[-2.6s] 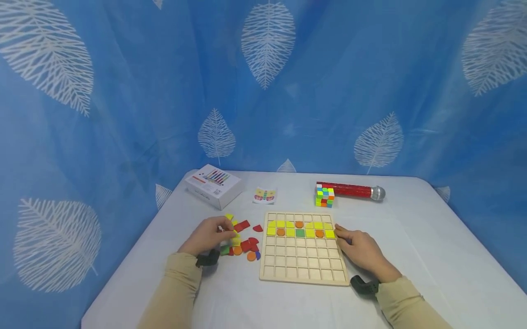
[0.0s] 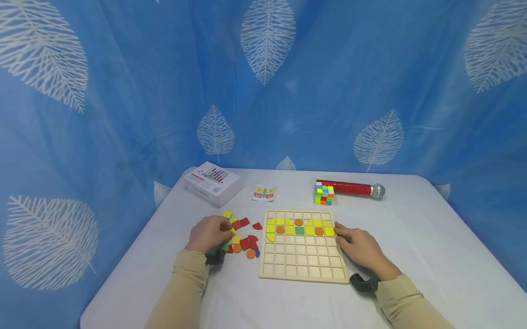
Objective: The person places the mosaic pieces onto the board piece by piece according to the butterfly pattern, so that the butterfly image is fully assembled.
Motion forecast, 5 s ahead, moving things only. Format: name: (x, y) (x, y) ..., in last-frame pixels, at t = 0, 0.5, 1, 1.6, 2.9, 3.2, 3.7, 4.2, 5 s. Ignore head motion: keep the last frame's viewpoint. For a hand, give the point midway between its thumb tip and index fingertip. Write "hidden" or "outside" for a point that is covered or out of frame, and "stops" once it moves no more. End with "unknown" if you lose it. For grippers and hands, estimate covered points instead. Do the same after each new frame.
yellow square tile: (232, 232) (232, 232) (235, 234) (270, 230) (281, 241) stops
yellow square tile: (224, 223) (224, 223) (224, 223) (224, 223) (224, 223) (224, 221) (224, 218) (232, 217) (291, 238)
left hand: (234, 235) (233, 236) (233, 235) (271, 229) (280, 239) (242, 216) (229, 219) (232, 216) (292, 236)

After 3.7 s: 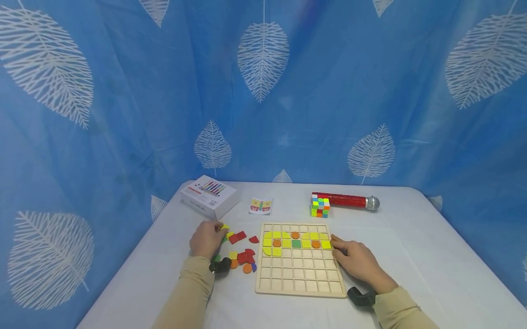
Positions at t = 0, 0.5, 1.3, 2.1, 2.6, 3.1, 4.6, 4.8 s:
yellow square tile: (221, 229) (229, 228) (287, 249) stops
green square tile: (223, 239) (223, 239) (223, 239) (223, 239) (223, 238) (224, 237) (262, 238) (272, 241)
left hand: (226, 230) (228, 227) (288, 247) (289, 251) (244, 234) (225, 242) (262, 238) (272, 239)

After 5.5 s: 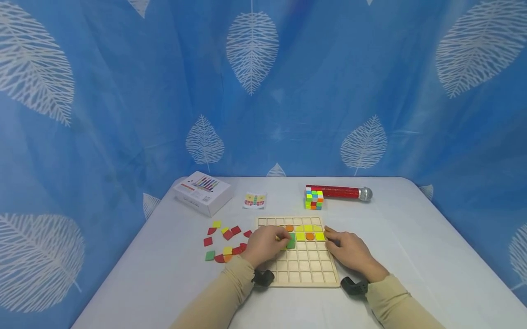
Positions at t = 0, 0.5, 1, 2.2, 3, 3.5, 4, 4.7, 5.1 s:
yellow square tile: (217, 225) (217, 225) (217, 225) (218, 224) (220, 223) (233, 218) (260, 225) (288, 233) (299, 237)
left hand: (292, 244) (295, 250) (284, 239) (219, 224) (219, 223) (231, 219) (258, 225) (288, 232) (299, 236)

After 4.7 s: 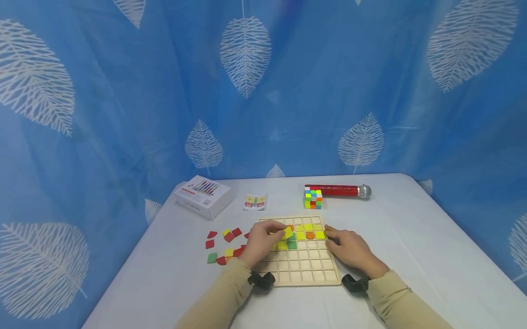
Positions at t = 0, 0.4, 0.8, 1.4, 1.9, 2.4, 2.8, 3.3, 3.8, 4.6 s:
yellow square tile: (287, 233) (299, 236) (302, 242) stops
yellow square tile: (229, 253) (229, 253) (229, 253) (229, 253) (229, 253) (229, 253) (229, 253) (229, 251) (231, 247) (240, 236)
left hand: (288, 231) (299, 236) (303, 242) (303, 244) (299, 242) (230, 227) (226, 233) (228, 251) (230, 249) (240, 235)

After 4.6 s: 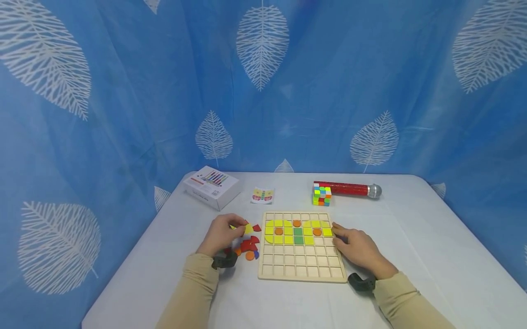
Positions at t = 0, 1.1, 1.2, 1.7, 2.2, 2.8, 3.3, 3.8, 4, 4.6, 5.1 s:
yellow square tile: (248, 229) (298, 236) (303, 235) (318, 237) stops
yellow quarter-circle tile: (234, 225) (234, 225) (234, 225) (234, 225) (234, 225) (234, 225) (234, 224) (234, 223) (234, 223) (238, 224) (258, 226)
left hand: (248, 228) (297, 233) (303, 234) (319, 235) (323, 239) (322, 243) (249, 216) (234, 225) (235, 226) (237, 228) (259, 230)

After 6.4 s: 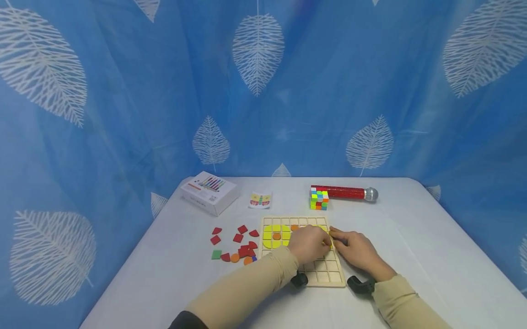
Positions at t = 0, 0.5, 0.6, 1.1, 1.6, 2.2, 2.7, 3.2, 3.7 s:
red quarter-circle tile: (217, 231) (217, 231) (217, 231) (217, 231) (217, 231) (214, 230) (216, 231) (219, 226) (258, 247)
left hand: (333, 249) (330, 247) (330, 247) (306, 231) (212, 223) (220, 232) (221, 232) (221, 227) (259, 245)

